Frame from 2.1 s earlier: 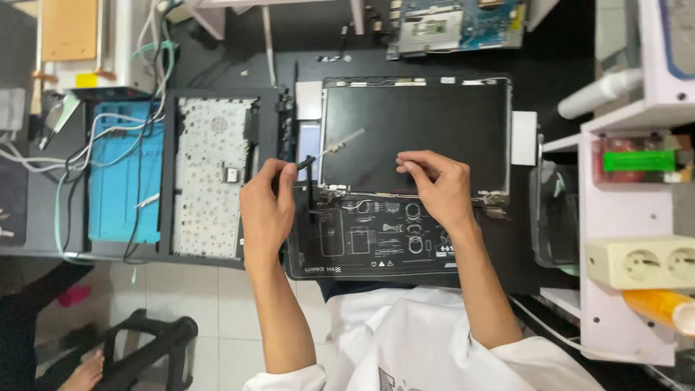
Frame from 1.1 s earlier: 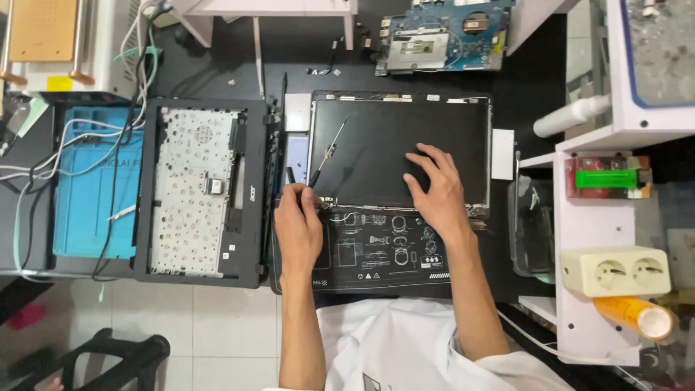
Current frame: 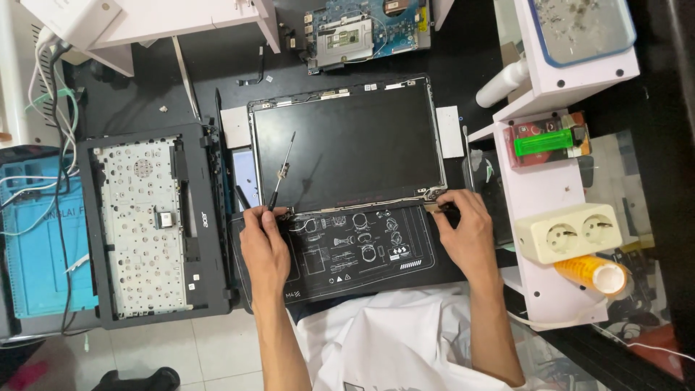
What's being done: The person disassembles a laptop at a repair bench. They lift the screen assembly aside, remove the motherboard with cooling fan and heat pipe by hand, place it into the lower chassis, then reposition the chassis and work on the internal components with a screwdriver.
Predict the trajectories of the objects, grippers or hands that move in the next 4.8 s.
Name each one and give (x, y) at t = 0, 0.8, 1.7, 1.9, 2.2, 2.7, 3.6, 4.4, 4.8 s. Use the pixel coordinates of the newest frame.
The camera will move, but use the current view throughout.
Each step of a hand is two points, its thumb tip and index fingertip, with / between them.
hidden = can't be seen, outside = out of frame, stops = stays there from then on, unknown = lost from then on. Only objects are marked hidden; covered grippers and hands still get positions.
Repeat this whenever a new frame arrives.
black-handled screwdriver: (281, 174) (280, 176) (240, 153) (240, 154) (244, 163) stops
left hand: (267, 212)/(270, 213) (264, 213)/(267, 213) (230, 188)/(224, 196) (234, 192)/(225, 197) (277, 247)/(252, 229) (252, 245)/(244, 238) (300, 240)/(296, 236) (266, 206)/(248, 195) (266, 202)/(246, 192)
right hand: (436, 210)/(442, 201) (445, 197)/(452, 186) (420, 211)/(444, 177) (419, 208)/(448, 172) (425, 209)/(450, 175) (433, 202)/(440, 184) (443, 208)/(445, 198) (457, 178)/(466, 153) (471, 176)/(450, 163)

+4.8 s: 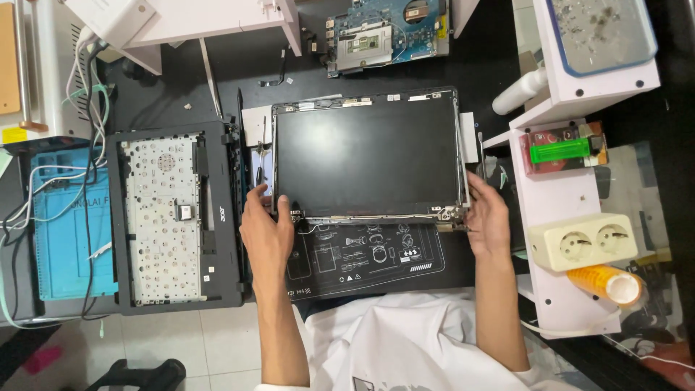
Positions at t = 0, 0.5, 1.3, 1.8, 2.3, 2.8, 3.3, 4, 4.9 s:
laptop screen assembly: (366, 157) (372, 168) (301, 181) (188, 211) (150, 234) (148, 231) (146, 226) (146, 221) (165, 215)
left hand: (282, 198)/(263, 187) (278, 203)/(264, 197) (207, 261)/(223, 255) (166, 321)/(175, 314) (158, 327)/(161, 329) (163, 318)/(168, 325) (172, 311)/(174, 307) (171, 306)/(178, 303) (252, 162)/(249, 154)
right hand: (485, 184)/(465, 171) (463, 192)/(462, 176) (417, 152)/(398, 144) (235, 127)/(219, 113) (161, 141)/(146, 138) (155, 156)/(157, 134) (162, 155)/(162, 127) (171, 140)/(166, 120) (415, 59)/(430, 47)

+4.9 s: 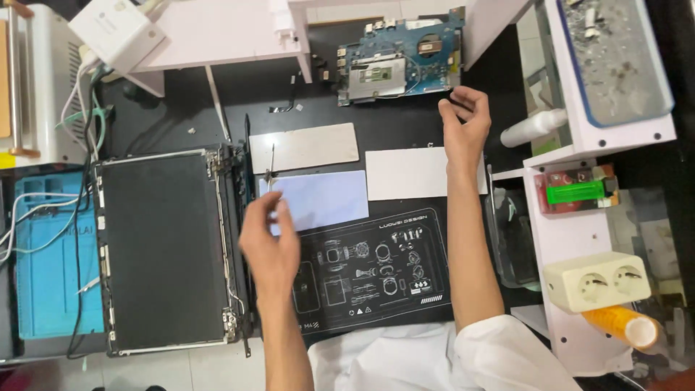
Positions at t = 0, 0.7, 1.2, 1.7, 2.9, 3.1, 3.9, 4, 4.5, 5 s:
blue laptop motherboard: (400, 61) (416, 67) (418, 88) (406, 154) (427, 173) stops
silver metal unit with cooling fan and yellow label: hidden hidden (490, 32) (490, 32) (468, 43) (467, 46) (468, 72) (464, 76) (474, 100) (466, 151)
copper heat pipe: hidden hidden hidden (438, 64) (439, 61) (436, 64) (429, 93) (426, 96) (433, 112) (426, 162)
left hand: (281, 203)/(277, 193) (358, 98)/(350, 75) (354, 96)/(349, 91) (352, 166)/(344, 159) (416, 76)/(401, 72) (413, 79)/(399, 75) (403, 95)/(395, 95) (401, 100)/(392, 100) (408, 116)/(398, 115) (400, 162)/(390, 156)
right hand: (443, 103)/(458, 92) (453, 87)/(453, 81) (461, 113)/(457, 109) (449, 178)/(447, 171) (468, 92)/(484, 76) (468, 88)/(480, 80) (464, 115)/(473, 113) (464, 116)/(471, 116) (463, 132)/(458, 126) (451, 186)/(449, 186)

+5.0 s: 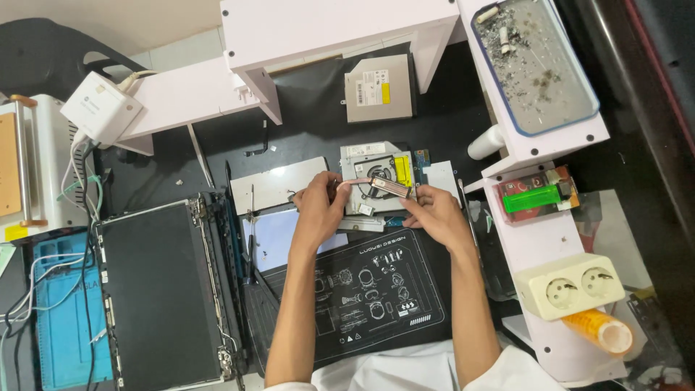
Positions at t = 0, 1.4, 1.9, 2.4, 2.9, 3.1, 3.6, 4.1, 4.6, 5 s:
blue laptop motherboard: (375, 212) (369, 189) (365, 191) (364, 187) (353, 196) (356, 196) (365, 206) (370, 212) (361, 215) (328, 220)
silver metal unit with cooling fan and yellow label: (376, 177) (372, 182) (367, 184) (369, 181) (358, 188) (360, 189) (372, 199) (379, 205) (370, 204) (338, 208)
copper heat pipe: (374, 181) (372, 187) (366, 189) (367, 185) (357, 192) (360, 193) (372, 202) (379, 207) (373, 206) (344, 212)
left hand: (348, 186)/(340, 181) (339, 205)/(309, 189) (332, 204)/(305, 188) (326, 195)/(300, 180) (319, 209)/(290, 195) (322, 208)/(292, 195) (334, 218)/(307, 210) (340, 219)/(310, 217) (328, 223)/(310, 220) (307, 243)/(289, 221)
right hand: (403, 199)/(403, 199) (401, 198)/(427, 174) (398, 199)/(423, 179) (399, 190)/(425, 169) (387, 197)/(409, 170) (391, 198)/(411, 172) (402, 205)/(422, 179) (409, 211)/(428, 183) (404, 210)/(416, 181) (377, 207)/(383, 176)

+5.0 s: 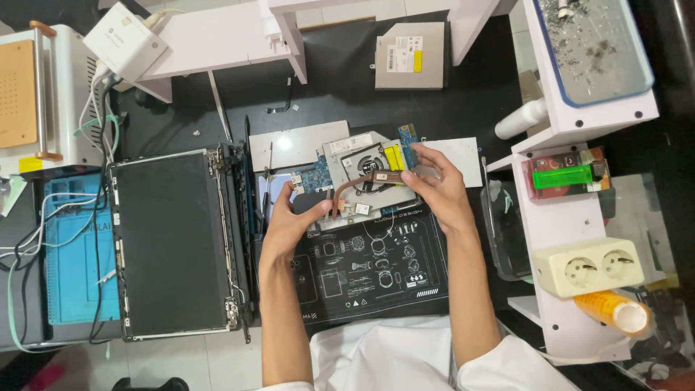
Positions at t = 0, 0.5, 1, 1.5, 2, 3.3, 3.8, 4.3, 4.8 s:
blue laptop motherboard: (353, 182) (332, 185) (233, 217) (169, 256) (166, 259) (160, 259) stops
silver metal unit with cooling fan and yellow label: (366, 171) (345, 172) (239, 204) (174, 248) (170, 251) (176, 252) stops
copper heat pipe: (369, 177) (348, 179) (239, 212) (167, 250) (189, 245) (191, 251) (148, 269) (134, 279) (129, 276)
small black speaker with wire: hidden hidden hidden (283, 214) (283, 214) (290, 213) (190, 229) (156, 250) (153, 245)
left hand: (328, 204)/(311, 181) (310, 208)/(289, 189) (214, 253)/(185, 247) (161, 298)/(133, 309) (155, 301)/(137, 311) (205, 252)/(207, 263) (156, 272)/(161, 277) (131, 283)/(140, 289) (135, 296)/(136, 294)
right hand: (404, 175)/(412, 146) (387, 175)/(394, 148) (270, 197)/(274, 163) (187, 222)/(184, 201) (171, 228)/(175, 209) (303, 212)/(288, 206) (204, 231)/(187, 221) (178, 246)/(150, 232) (246, 269)/(243, 252)

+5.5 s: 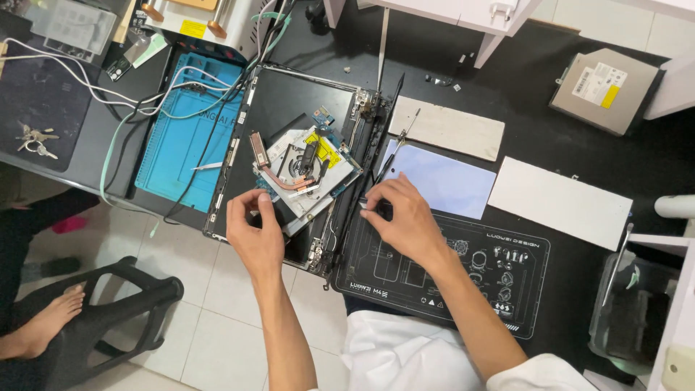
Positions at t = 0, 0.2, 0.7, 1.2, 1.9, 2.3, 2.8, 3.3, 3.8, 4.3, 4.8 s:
laptop screen assembly: (286, 168) (286, 168) (286, 168) (283, 165) (280, 164) (289, 168) (329, 169) (420, 198) (532, 191) (562, 169) (563, 160)
black laptop chassis with metal keyboard plate: hidden hidden hidden (341, 209) (342, 201) (345, 219) (371, 235) (432, 273) (502, 265) (521, 239) (524, 228)
blue laptop motherboard: (304, 169) (304, 169) (304, 169) (304, 169) (294, 167) (304, 170) (347, 178) (437, 215) (544, 216) (571, 185) (570, 176)
silver metal unit with cooling fan and yellow label: (304, 169) (304, 169) (304, 169) (304, 169) (301, 170) (310, 173) (347, 182) (429, 224) (528, 220) (552, 189) (553, 180)
copper heat pipe: (266, 169) (266, 169) (266, 169) (266, 169) (261, 165) (276, 160) (322, 154) (426, 184) (557, 180) (588, 149) (585, 141)
small black speaker with wire: (309, 155) (309, 155) (309, 155) (309, 155) (308, 144) (329, 152) (378, 169) (478, 225) (586, 235) (606, 203) (603, 194)
small black cable piece: (365, 202) (327, 170) (322, 168) (322, 168) (321, 169) (332, 179) (369, 197) (452, 247) (544, 246) (563, 213) (562, 203)
left hand: (264, 197)/(262, 195) (266, 198)/(264, 196) (257, 226)/(247, 220) (266, 252)/(252, 245) (264, 236)/(264, 236) (259, 229)/(248, 232) (271, 219)/(259, 217) (343, 220)/(321, 210) (462, 182)/(435, 168) (490, 120)/(462, 136) (493, 109)/(456, 128)
right hand: (366, 214)/(375, 209) (331, 175)/(337, 166) (304, 128)/(309, 116) (313, 101)/(341, 83) (317, 101)/(349, 90) (337, 109)/(368, 99) (407, 134)/(435, 126) (515, 206)/(533, 199) (616, 243)/(636, 245) (632, 220)/(658, 226) (633, 209)/(662, 217)

